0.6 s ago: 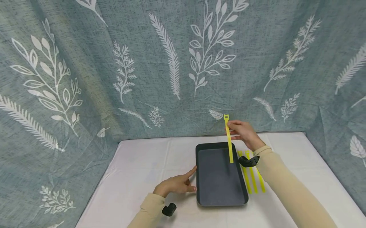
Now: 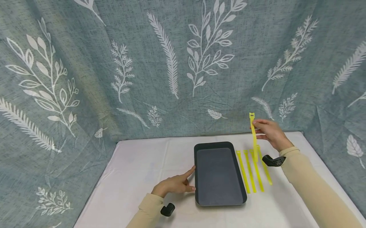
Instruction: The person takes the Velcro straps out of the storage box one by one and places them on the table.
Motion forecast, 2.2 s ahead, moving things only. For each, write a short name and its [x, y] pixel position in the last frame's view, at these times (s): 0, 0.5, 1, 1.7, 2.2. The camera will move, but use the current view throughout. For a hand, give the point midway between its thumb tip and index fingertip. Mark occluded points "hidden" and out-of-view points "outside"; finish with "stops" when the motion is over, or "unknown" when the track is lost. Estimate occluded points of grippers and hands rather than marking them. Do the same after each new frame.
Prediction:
yellow Velcro strap: [254, 137] [265, 142] [272, 151] [274, 164] [273, 163]
right hand: [242, 121] [250, 125] [256, 134] [259, 148] [258, 148]

